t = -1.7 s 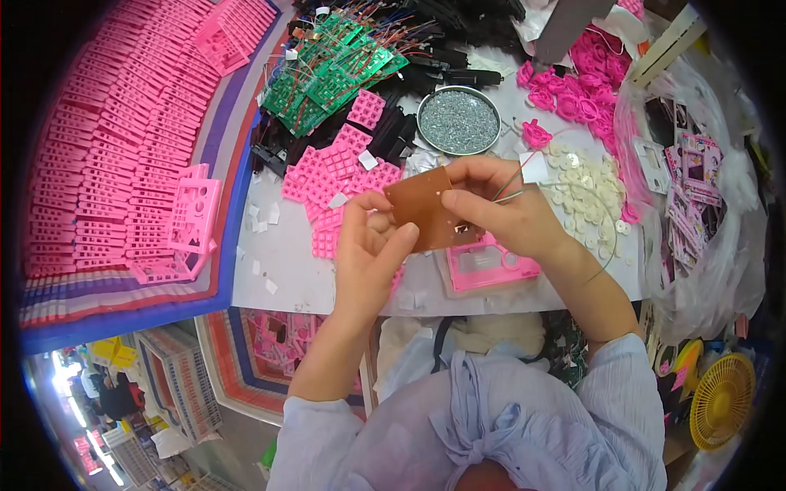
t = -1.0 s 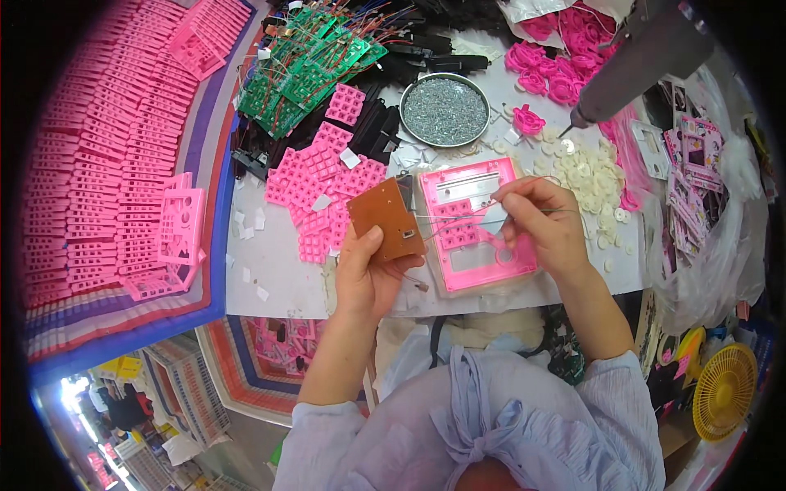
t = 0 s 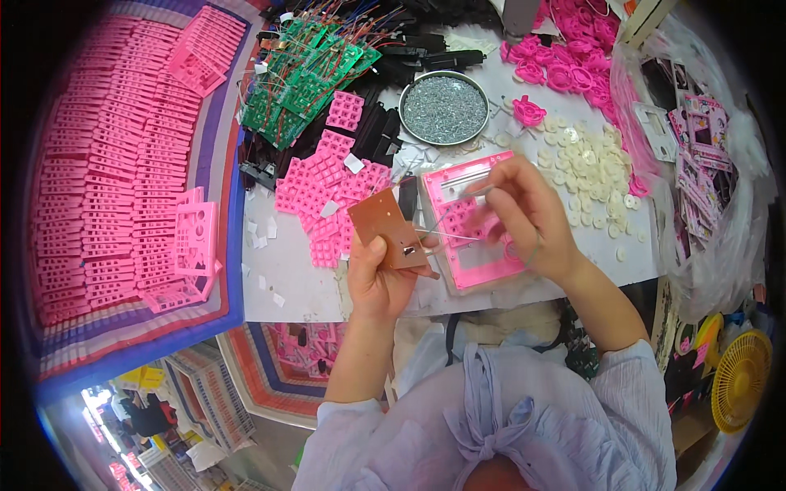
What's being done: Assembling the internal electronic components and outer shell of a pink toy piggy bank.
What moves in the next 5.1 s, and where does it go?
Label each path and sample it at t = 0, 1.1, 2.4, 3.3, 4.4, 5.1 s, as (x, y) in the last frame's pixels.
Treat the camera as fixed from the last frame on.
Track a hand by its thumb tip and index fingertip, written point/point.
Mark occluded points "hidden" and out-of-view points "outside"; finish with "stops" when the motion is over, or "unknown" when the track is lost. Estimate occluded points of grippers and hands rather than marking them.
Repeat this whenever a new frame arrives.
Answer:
brown circuit board with wires: (387, 230) (438, 274) (473, 224) (466, 221) stops
left hand: (369, 241)/(383, 207) (417, 282)/(432, 257) (462, 331)/(455, 273) (454, 274)/(452, 248) (442, 110)/(431, 107) (431, 136)/(423, 132)
right hand: (492, 198)/(489, 192) (594, 279)/(598, 226) (476, 216)/(454, 194) (473, 215)/(453, 179) (488, 260)/(472, 220) (554, 95)/(553, 64)

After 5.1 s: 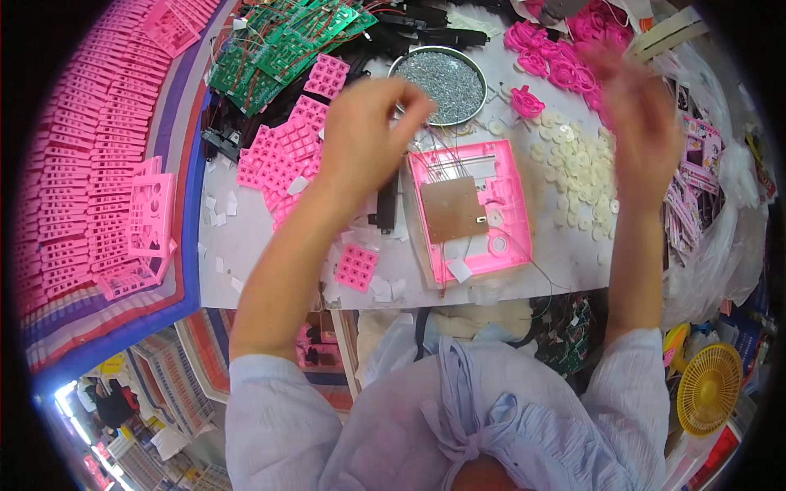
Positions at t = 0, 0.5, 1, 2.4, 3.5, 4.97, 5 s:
gray electric screwdriver: (562, 7) (656, 150) (658, 252) (633, 235) (625, 240) (620, 163) (618, 160)
left hand: (426, 111)/(417, 105) (462, 248)/(468, 244) (473, 254)/(471, 246) (462, 245)/(452, 242) (454, 252)/(445, 243) (450, 225)/(439, 218) (450, 227)/(439, 219)
right hand: (584, 92)/(586, 59) (564, 203)/(534, 126) (556, 286)/(568, 219) (517, 266)/(520, 216) (504, 270)/(505, 217) (486, 200)/(478, 157) (489, 200)/(480, 157)

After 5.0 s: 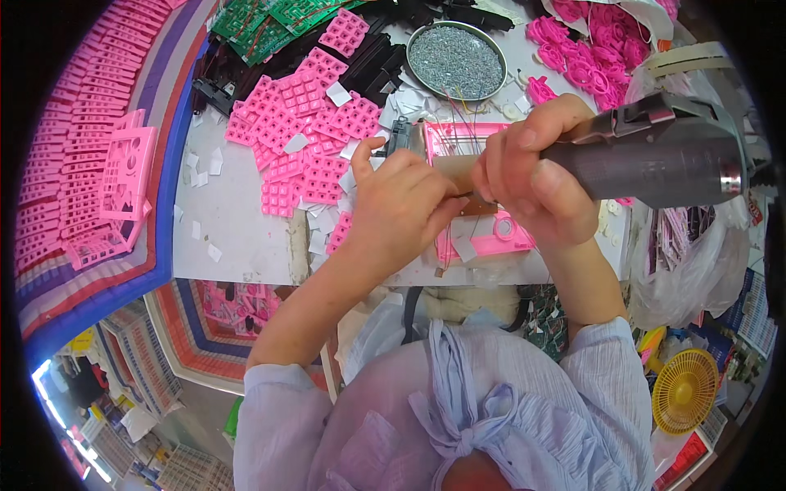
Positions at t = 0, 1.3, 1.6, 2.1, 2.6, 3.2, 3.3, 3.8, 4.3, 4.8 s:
gray electric screwdriver: (639, 160) (601, 66) (603, 52) stops
small white adhesive backing paper: (464, 248) hidden (464, 218) (463, 219) (463, 226) (465, 230) (465, 230) (467, 234) (473, 231) (465, 219)
left hand: (457, 204)/(447, 195) (460, 242)/(458, 232) (451, 212)/(452, 218) (454, 214)/(446, 226) (456, 228)/(446, 241) (454, 233)/(442, 241) (452, 234)/(440, 242) (459, 232)/(455, 240) (465, 238)/(463, 240) (459, 218)/(456, 218)
right hand: (539, 173)/(530, 131) (507, 143)/(517, 85) (472, 220)/(469, 205) (471, 225)/(471, 208) (476, 235)/(476, 217) (473, 240)/(469, 211) (472, 239)/(468, 209) (478, 250)/(481, 235) (483, 242)/(483, 229) (474, 245)/(479, 234)

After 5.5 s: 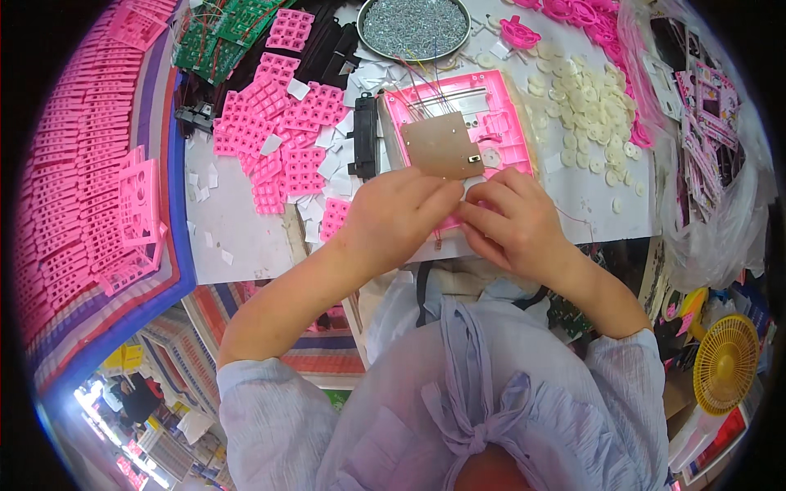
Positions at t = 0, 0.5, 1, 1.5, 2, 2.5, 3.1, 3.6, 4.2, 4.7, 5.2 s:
left hand: (441, 205)/(458, 188) (431, 212)/(453, 192) (439, 255)/(425, 248) (395, 157)/(419, 166) (425, 175)/(434, 160) (497, 207)/(499, 193) (503, 198)/(500, 191) (490, 225)/(493, 211) (483, 236)/(518, 208) (461, 187)/(476, 170) (425, 97)/(421, 85)
right hand: (471, 224)/(466, 209) (463, 233)/(457, 209) (464, 229)/(451, 198) (464, 223)/(449, 193) (478, 228)/(453, 203) (551, 203)/(551, 172) (518, 209)/(521, 195) (533, 220)/(530, 206) (536, 228)/(524, 204) (447, 97)/(460, 93) (476, 145)/(449, 124)

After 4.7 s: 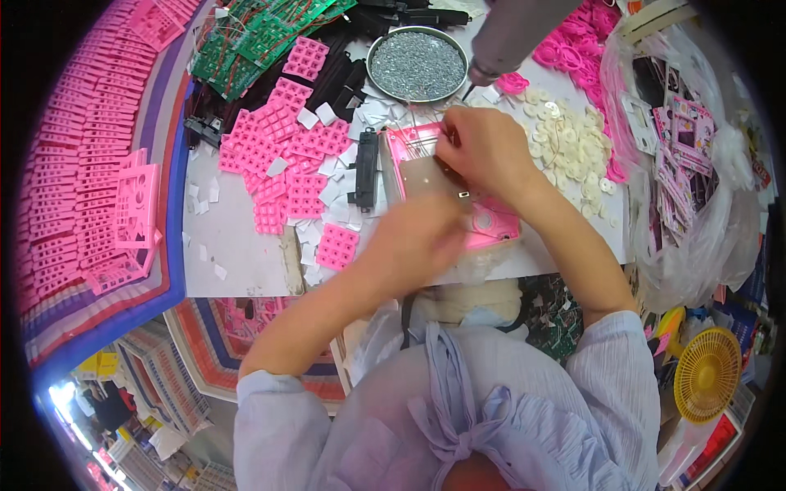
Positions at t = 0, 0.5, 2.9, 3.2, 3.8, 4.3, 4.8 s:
left hand: (450, 220)/(464, 204) (422, 136)/(419, 124) (455, 171)/(455, 162) (447, 149)/(442, 140) (443, 147)/(440, 143) (442, 145)/(446, 134) (389, 103)/(374, 103)
right hand: (441, 137)/(453, 134) (465, 181)/(442, 162) (479, 186)/(479, 177) (479, 171)/(483, 163) (472, 170)/(472, 159) (479, 178)/(474, 169) (475, 185)/(467, 166)

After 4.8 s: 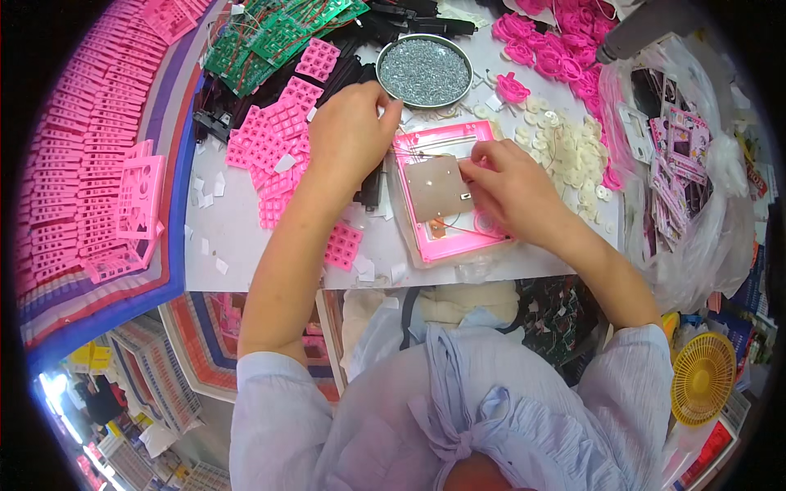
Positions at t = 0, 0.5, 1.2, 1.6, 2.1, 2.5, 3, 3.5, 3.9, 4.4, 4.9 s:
black plastic roller housing: (445, 26) (445, 26) (445, 26) (445, 26) (445, 26) (443, 26) (544, 132) (451, 163) (454, 167) (452, 172) (440, 177)
left hand: (398, 108)/(382, 107) (425, 136)/(420, 125) (442, 161)/(435, 152) (443, 167)/(441, 160) (432, 177)/(429, 169) (434, 191)/(436, 181) (418, 178)/(416, 170) (415, 167)/(410, 161) (428, 164)/(427, 156) (420, 175)/(434, 162) (433, 159)/(426, 159)
right hand: (477, 188)/(469, 170) (485, 151)/(477, 134) (461, 158)/(456, 141) (473, 177)/(458, 149) (523, 75)/(518, 59) (459, 30)/(449, 10) (549, 143)/(537, 113) (478, 205)/(468, 154) (480, 186)/(461, 150) (478, 186)/(454, 160) (475, 184)/(453, 162)

